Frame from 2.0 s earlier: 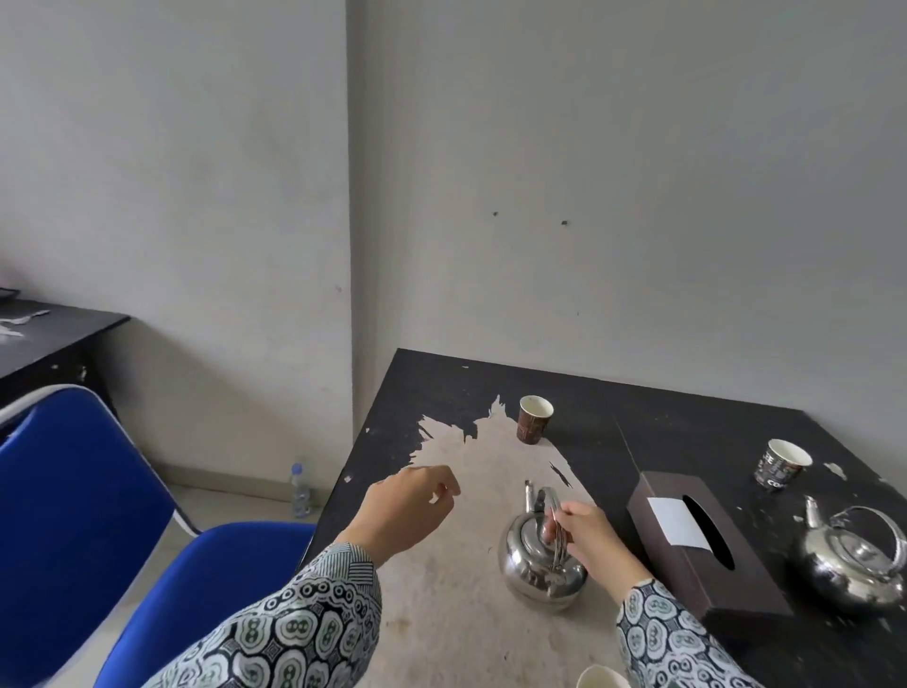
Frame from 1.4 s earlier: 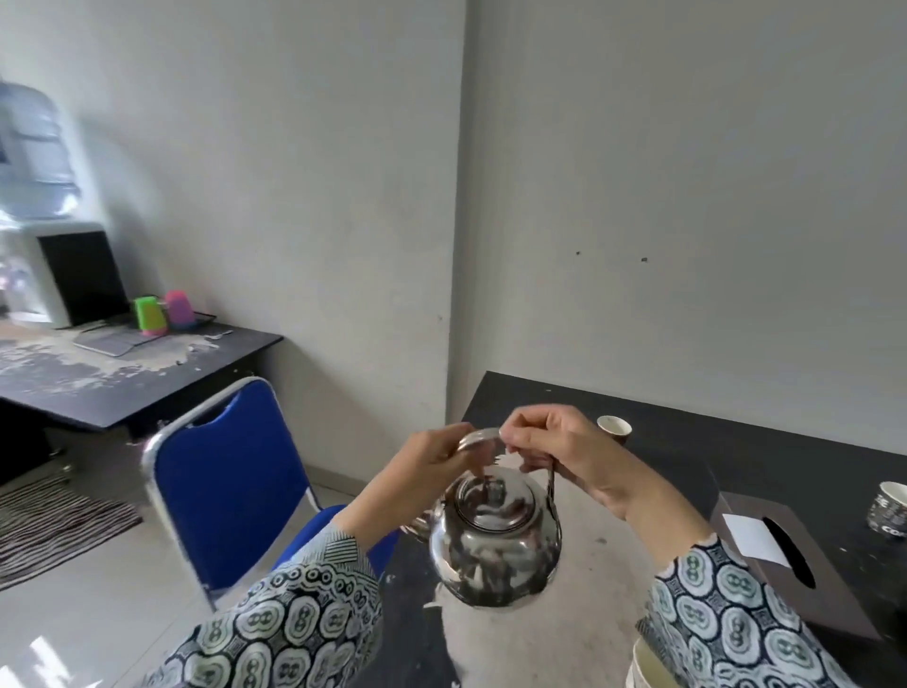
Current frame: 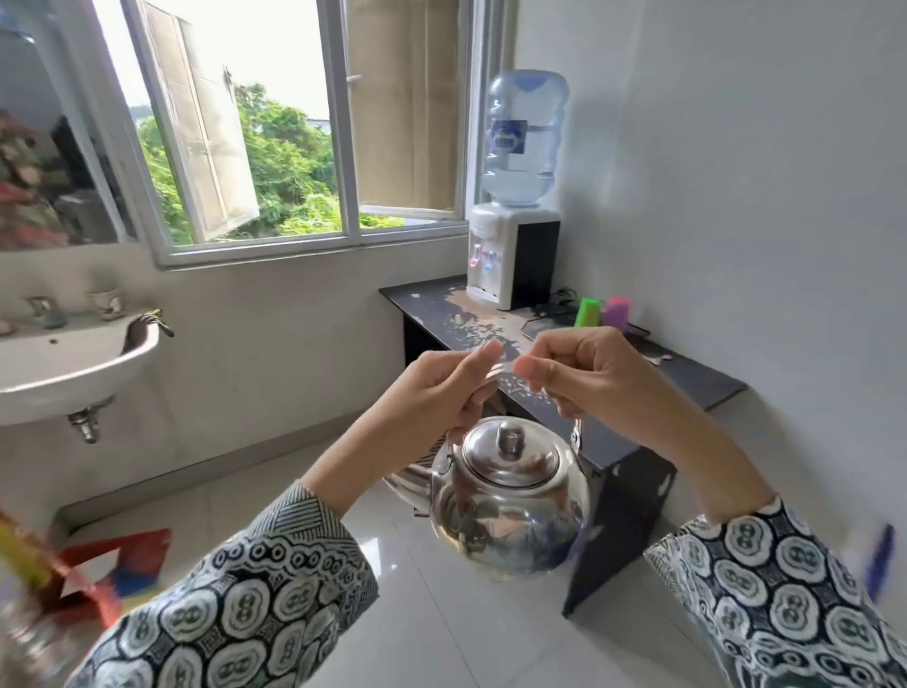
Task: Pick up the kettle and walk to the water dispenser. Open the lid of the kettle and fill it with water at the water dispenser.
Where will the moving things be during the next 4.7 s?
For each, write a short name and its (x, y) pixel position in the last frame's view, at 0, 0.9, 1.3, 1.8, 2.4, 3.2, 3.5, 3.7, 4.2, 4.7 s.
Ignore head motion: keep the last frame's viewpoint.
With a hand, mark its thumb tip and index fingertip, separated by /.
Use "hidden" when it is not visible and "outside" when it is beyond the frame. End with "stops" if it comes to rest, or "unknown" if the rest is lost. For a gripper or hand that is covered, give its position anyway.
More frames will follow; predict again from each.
stainless steel kettle: (509, 499) (386, 261) (399, 267) (433, 269) (454, 269) (458, 286) stops
round steel kettle lid: (510, 452) (401, 271) (410, 276) (440, 278) (461, 278) (464, 289) (464, 289) (464, 288) (462, 284) (463, 280)
left hand: (502, 346)/(478, 406) (399, 243)/(387, 257) (409, 255)/(400, 266) (442, 262)/(436, 271) (461, 273)/(452, 268) (455, 289)/(477, 284) stops
right hand: (517, 365)/(530, 391) (404, 246)/(404, 253) (415, 261)/(412, 263) (443, 265)/(441, 267) (458, 273)/(456, 274) (459, 283)/(469, 287) (466, 283)/(467, 287) (467, 283)/(467, 288) (468, 281)/(467, 286) (475, 279)/(470, 285)

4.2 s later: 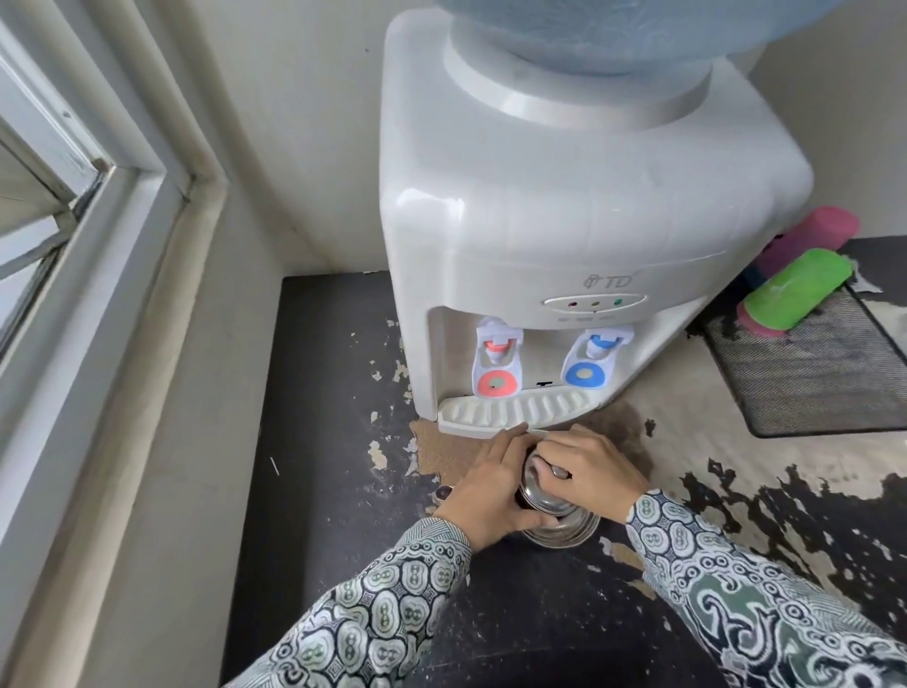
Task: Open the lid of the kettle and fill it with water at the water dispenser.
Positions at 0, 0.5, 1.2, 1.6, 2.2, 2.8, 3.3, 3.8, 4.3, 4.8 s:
stainless steel kettle: (557, 508) (556, 505) (548, 488) (548, 486) (519, 462) (499, 434) (493, 442) (496, 434) (496, 434) (505, 434)
round steel kettle lid: (548, 481) (553, 476) (607, 469) (616, 479) (632, 496) stops
red dispenser tap lever: (496, 383) (496, 383) (496, 383) (496, 383) (496, 383) (496, 383) (509, 401) (508, 373) stops
left hand: (549, 518)/(535, 429) (551, 516)/(543, 428) (546, 512)/(538, 428) (562, 522)/(519, 417) (534, 498)/(473, 444) (517, 480)/(443, 378) (519, 484)/(445, 381) (511, 483)/(446, 377) (499, 443)/(443, 423) (509, 448)/(442, 408)
right hand: (538, 449)/(557, 469) (558, 427)/(565, 459) (599, 478)/(613, 473) (599, 452)/(577, 446) (553, 429)/(543, 409) (521, 383)/(506, 357) (517, 400)/(495, 414) (507, 456)/(506, 421) (502, 454)/(508, 423) (523, 465)/(521, 423)

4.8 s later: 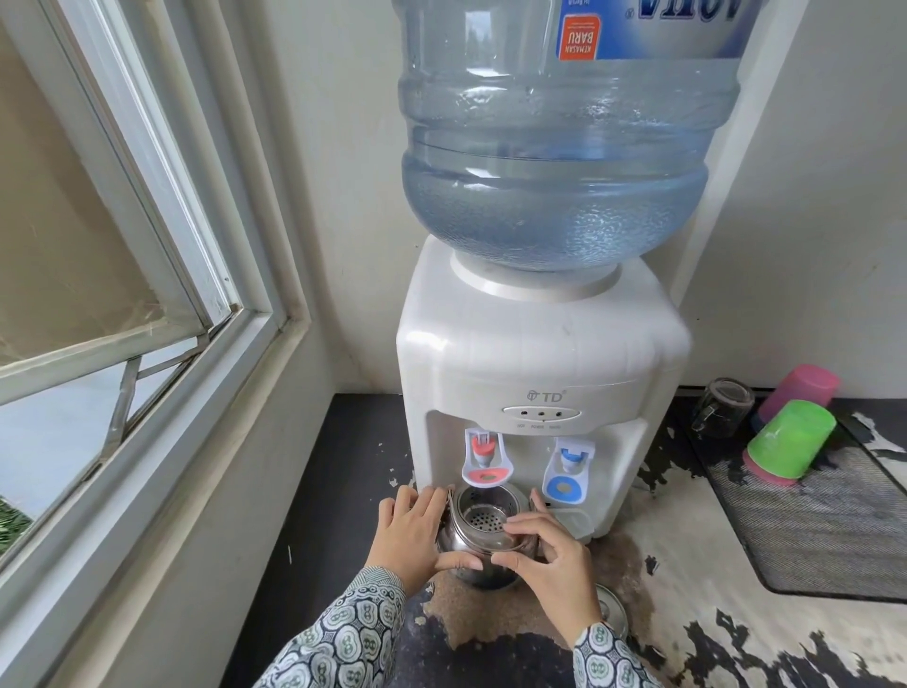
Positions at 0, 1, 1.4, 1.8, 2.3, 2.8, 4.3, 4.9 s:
stainless steel kettle: (486, 533) (483, 533) (484, 532) (483, 532) (484, 538) (487, 537) (492, 606) (494, 612)
left hand: (486, 544)/(440, 511) (486, 566)/(439, 485) (501, 582)/(432, 487) (496, 581)/(435, 482) (495, 580)/(436, 485) (495, 580)/(435, 485) (503, 659)/(432, 597) (498, 658)/(429, 590)
right hand: (493, 557)/(500, 524) (485, 557)/(496, 538) (482, 562)/(494, 544) (516, 524)/(508, 531) (502, 467)/(488, 498) (497, 455)/(507, 486) (516, 641)/(533, 591) (591, 627)/(594, 615)

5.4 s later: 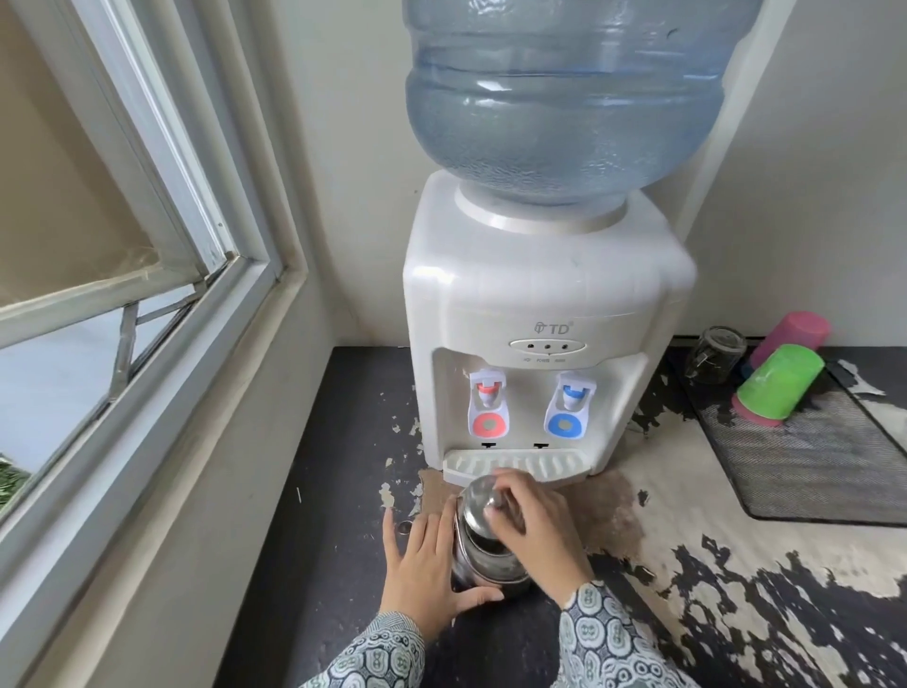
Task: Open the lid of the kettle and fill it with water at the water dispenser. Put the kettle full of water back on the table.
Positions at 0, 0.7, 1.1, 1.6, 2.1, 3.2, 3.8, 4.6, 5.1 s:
stainless steel kettle: (489, 546) (488, 539) (494, 539) (497, 546) (499, 588) hidden hidden hidden hidden
round steel kettle lid: (489, 506) (489, 511) (494, 523) (499, 528) (504, 565) hidden hidden hidden hidden
left hand: (500, 573)/(437, 514) (502, 572)/(443, 519) (505, 556)/(445, 507) (486, 504)/(448, 505) (502, 481)/(485, 535) unknown
right hand: (487, 509)/(490, 493) (478, 562)/(464, 484) (484, 483)/(485, 487) (532, 483)/(508, 497) (518, 538)/(555, 570) unknown

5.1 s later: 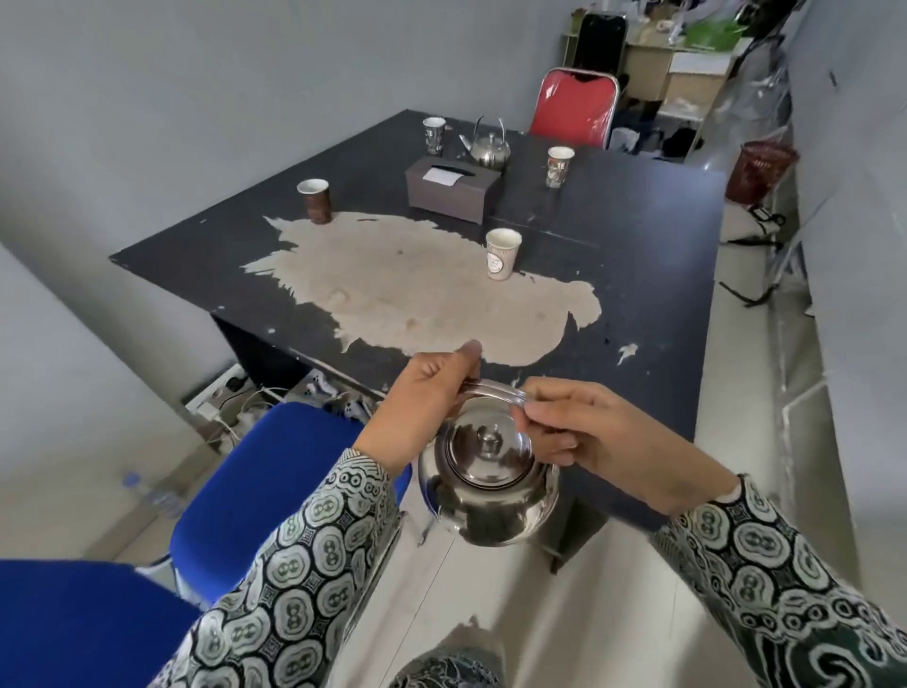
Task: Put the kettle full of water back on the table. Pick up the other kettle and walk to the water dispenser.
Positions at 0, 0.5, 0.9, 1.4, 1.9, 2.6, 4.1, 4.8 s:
stainless steel kettle: (488, 475) (580, 307) (662, 228) (623, 130) (491, 151) (428, 227) (421, 223) (421, 223)
round steel kettle lid: (488, 444) (579, 283) (658, 206) (617, 99) (481, 135) (420, 219) (411, 219) (411, 219)
stainless steel kettle: (489, 150) (489, 150) (489, 150) (489, 150) (489, 150) (489, 150) (489, 150) (515, 147)
left hand: (479, 339)/(454, 394) (564, 218)/(576, 226) (654, 208)/(635, 191) (659, 123)/(627, 103) (517, 167)/(471, 127) (448, 243)/(411, 221) (502, 115)/(502, 115) (513, 100)/(508, 101)
right hand: (520, 406)/(522, 435) (617, 241)/(618, 256) (697, 154)/(701, 166) (647, 42)/(663, 45) (501, 92)/(511, 92) (435, 192)/(434, 194) (512, 106)/(509, 119) (521, 103)/(523, 103)

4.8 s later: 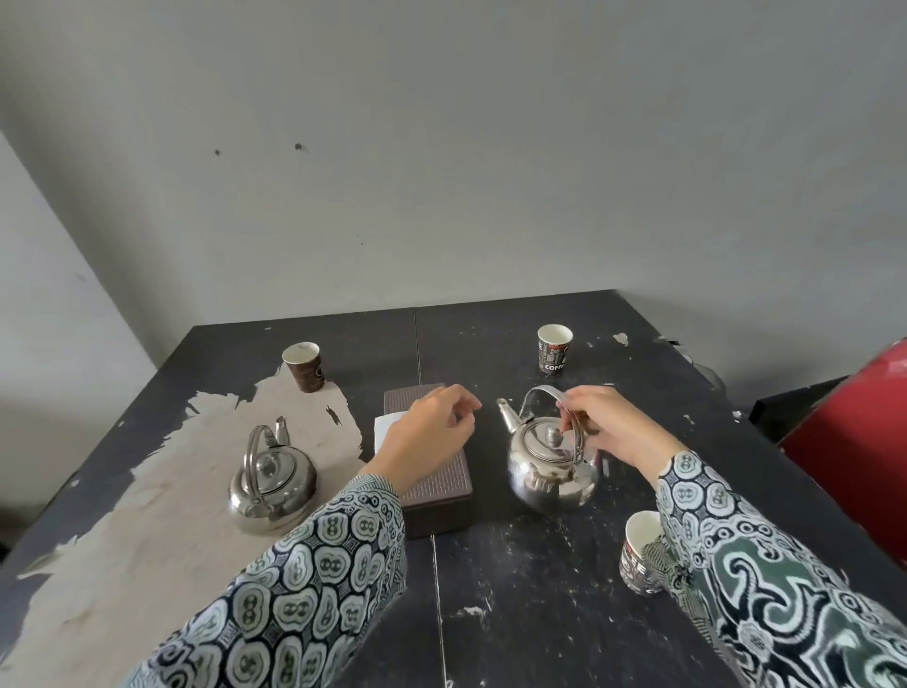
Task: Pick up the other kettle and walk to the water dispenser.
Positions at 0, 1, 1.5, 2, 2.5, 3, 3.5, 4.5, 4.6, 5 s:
stainless steel kettle: (551, 462) outside outside outside outside outside outside outside outside outside
left hand: (472, 409)/(482, 403) outside unknown
right hand: (562, 408)/(555, 411) outside unknown

